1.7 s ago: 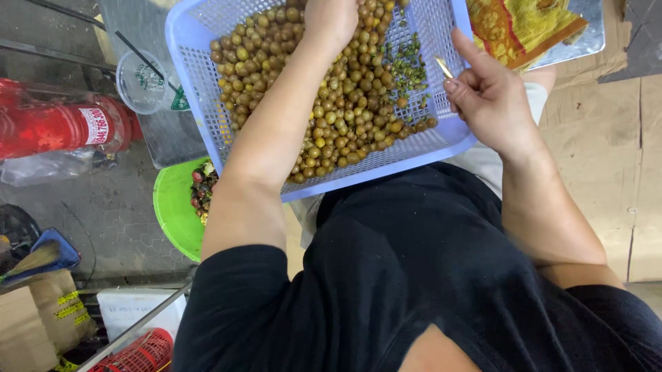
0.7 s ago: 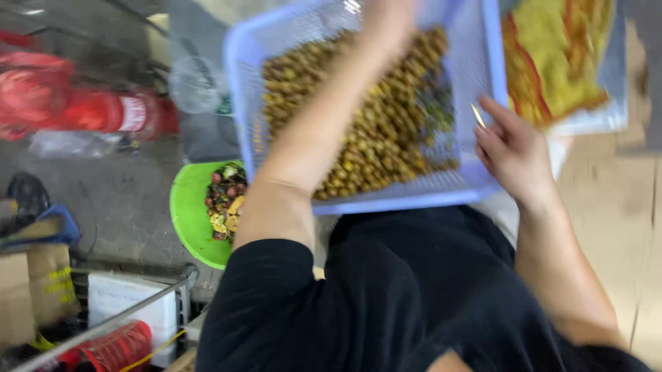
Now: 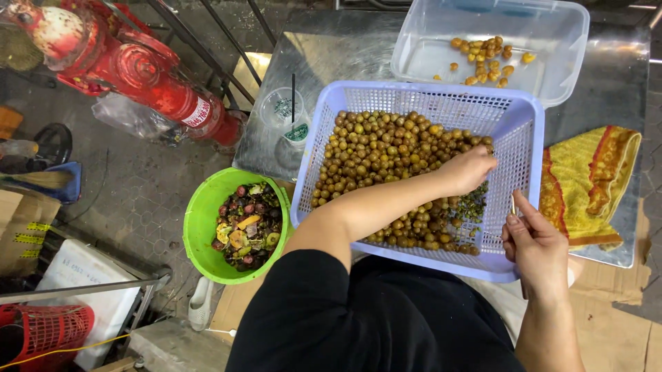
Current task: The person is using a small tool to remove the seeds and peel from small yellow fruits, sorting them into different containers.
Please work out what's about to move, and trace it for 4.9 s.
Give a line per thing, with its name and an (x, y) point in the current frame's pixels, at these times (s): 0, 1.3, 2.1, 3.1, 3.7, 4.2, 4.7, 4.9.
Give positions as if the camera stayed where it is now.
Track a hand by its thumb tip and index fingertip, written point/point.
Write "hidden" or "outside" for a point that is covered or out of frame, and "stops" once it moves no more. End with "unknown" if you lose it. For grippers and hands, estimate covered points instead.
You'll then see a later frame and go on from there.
small metal pitting tool: (513, 209) (504, 195) (506, 200) (516, 208) (500, 220) (504, 223) (496, 214) (502, 209)
left hand: (487, 171)/(488, 169) (496, 180)/(504, 170) (500, 179)/(505, 173) (498, 176)/(501, 168) (468, 247)/(475, 246) (459, 267)/(461, 268) (480, 211)/(492, 203) (488, 204)/(500, 187)
right hand: (507, 218)/(513, 193) (505, 207)/(502, 184) (508, 214)/(514, 175) (520, 219)/(531, 189) (505, 233)/(518, 205) (501, 233)/(511, 206) (494, 227)/(502, 199) (502, 222)/(505, 194)

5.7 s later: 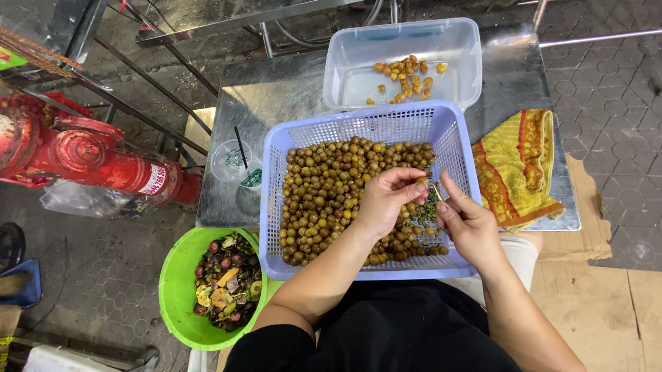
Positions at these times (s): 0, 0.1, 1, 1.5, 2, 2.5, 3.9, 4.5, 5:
small yellow fruit: hidden hidden hidden hidden hidden hidden (433, 187) (429, 171) (439, 180)
left hand: (419, 186)/(422, 174) (421, 186)/(424, 174) (423, 186)/(428, 174) (423, 179)/(427, 172) (413, 142)/(411, 138) (398, 195)/(397, 199) (432, 188)/(437, 177) (425, 176)/(432, 166) (434, 183)/(439, 178)
right hand: (440, 206)/(441, 179) (439, 207)/(438, 180) (439, 206)/(433, 182) (441, 211)/(439, 175) (454, 213)/(459, 179) (445, 212)/(440, 191) (445, 213)/(443, 191) (450, 209)/(450, 175) (448, 208)/(452, 173)

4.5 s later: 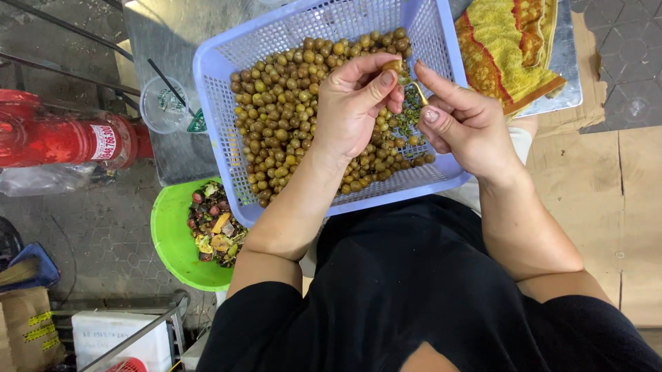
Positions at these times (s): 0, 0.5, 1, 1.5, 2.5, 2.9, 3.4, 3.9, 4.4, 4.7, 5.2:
small metal pitting tool: (422, 96) (420, 97) (430, 100) (433, 106) (411, 105) (406, 112) (413, 111) (409, 108) (430, 98) (438, 95) (445, 89)
small yellow fruit: (392, 68) (406, 79) (409, 82) hidden hidden hidden hidden hidden hidden hidden hidden
left hand: (388, 77)/(395, 60) (400, 84)/(405, 76) (403, 89)/(404, 76) unknown
right hand: (425, 115)/(421, 68) (422, 114)/(422, 65) (436, 110)/(432, 68) (435, 117)/(431, 95) (418, 121)/(410, 89) (413, 124)/(406, 97) (421, 124)/(418, 76) (411, 124)/(414, 78) (434, 109)/(434, 75) (440, 105)/(440, 75) (443, 102)/(439, 73)

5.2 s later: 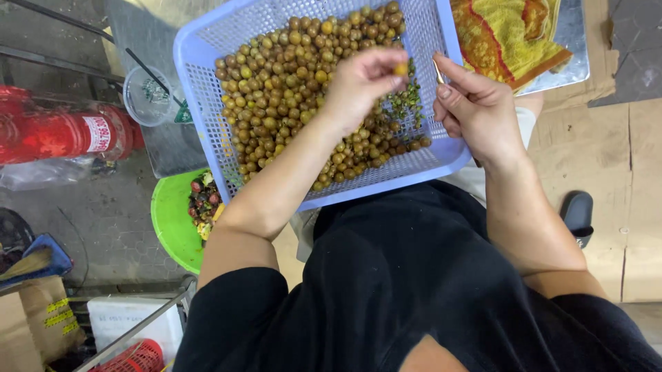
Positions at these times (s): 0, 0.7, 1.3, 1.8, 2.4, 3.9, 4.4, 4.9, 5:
small metal pitting tool: (440, 75) (411, 84) (406, 81) (415, 92) (435, 64) (407, 84) (396, 91) (398, 89) (392, 89)
small yellow fruit: (400, 69) (392, 71) (391, 69) (387, 70) hidden hidden hidden hidden hidden
small yellow fruit: hidden hidden hidden hidden hidden (387, 70) (380, 70) (374, 58) (376, 57)
left hand: (401, 83)/(407, 62) (379, 77)/(393, 55) (385, 77)/(392, 57) (380, 74)/(388, 61) (376, 26)/(382, 34) (387, 88)/(385, 59) (378, 79)/(380, 62) (367, 64)/(369, 45) (367, 62)/(370, 44)
right hand: (438, 89)/(433, 58) (415, 100)/(406, 65) (411, 98)/(406, 63) (418, 111)/(411, 59) (435, 83)/(437, 43) (414, 102)/(404, 65) (405, 105)/(396, 75) (403, 105)/(394, 57) (400, 105)/(395, 47)

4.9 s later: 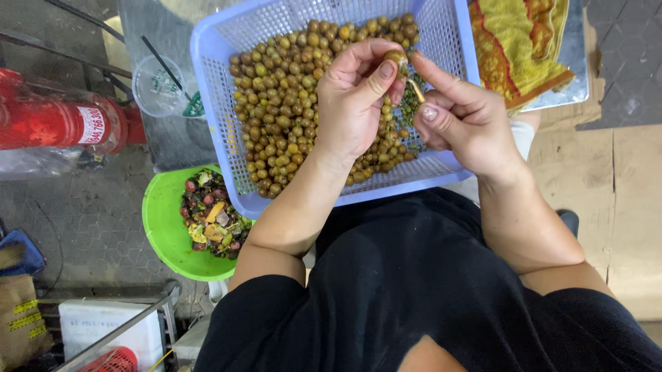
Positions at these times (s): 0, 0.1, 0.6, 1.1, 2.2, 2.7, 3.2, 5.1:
small metal pitting tool: (418, 93) (412, 93) (417, 84) (425, 87) (446, 74) (427, 85) (432, 86) (441, 84)
small yellow fruit: (396, 60) (398, 59) (407, 65) (414, 66) hidden hidden hidden hidden
left hand: (388, 65)/(392, 47) (388, 63)/(392, 45) (398, 71)/(400, 57) (396, 72)/(402, 56) (416, 88)/(417, 81) (406, 82)/(409, 56) (412, 84)/(416, 59) (398, 44)/(398, 48)
right hand: (422, 110)/(417, 61) (419, 109)/(418, 50) (418, 102)/(422, 53) (431, 97)/(437, 54) (446, 88)/(443, 59) (433, 103)/(425, 67) (435, 105)/(430, 68) (441, 97)/(439, 68)

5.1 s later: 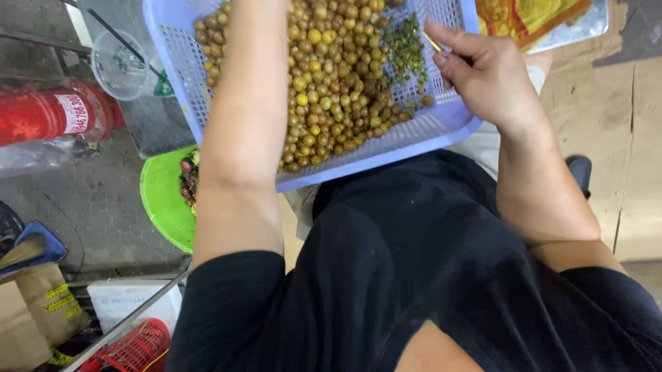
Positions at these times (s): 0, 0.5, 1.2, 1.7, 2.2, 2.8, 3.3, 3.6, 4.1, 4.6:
small metal pitting tool: (434, 44) (443, 36) (411, 53) (416, 48) (416, 52) (420, 52) (444, 32) (451, 28) (415, 48) (416, 35)
small yellow fruit: hidden hidden (390, 35) (403, 30) (401, 28) (403, 31) hidden hidden hidden hidden
left hand: (383, 2)/(384, 6) (373, 49)/(377, 48) (384, 48)/(388, 21) (397, 33)/(404, 16) (397, 37)/(398, 20) (393, 39)/(395, 25) unknown
right hand: (436, 59)/(432, 25) (443, 53)/(448, 9) (417, 73)/(405, 31) (429, 67)/(416, 26) (427, 73)/(418, 33) (422, 73)/(426, 19) (445, 48)/(444, 9) (448, 45)/outside (425, 66)/(414, 27) (420, 57)/(413, 10)

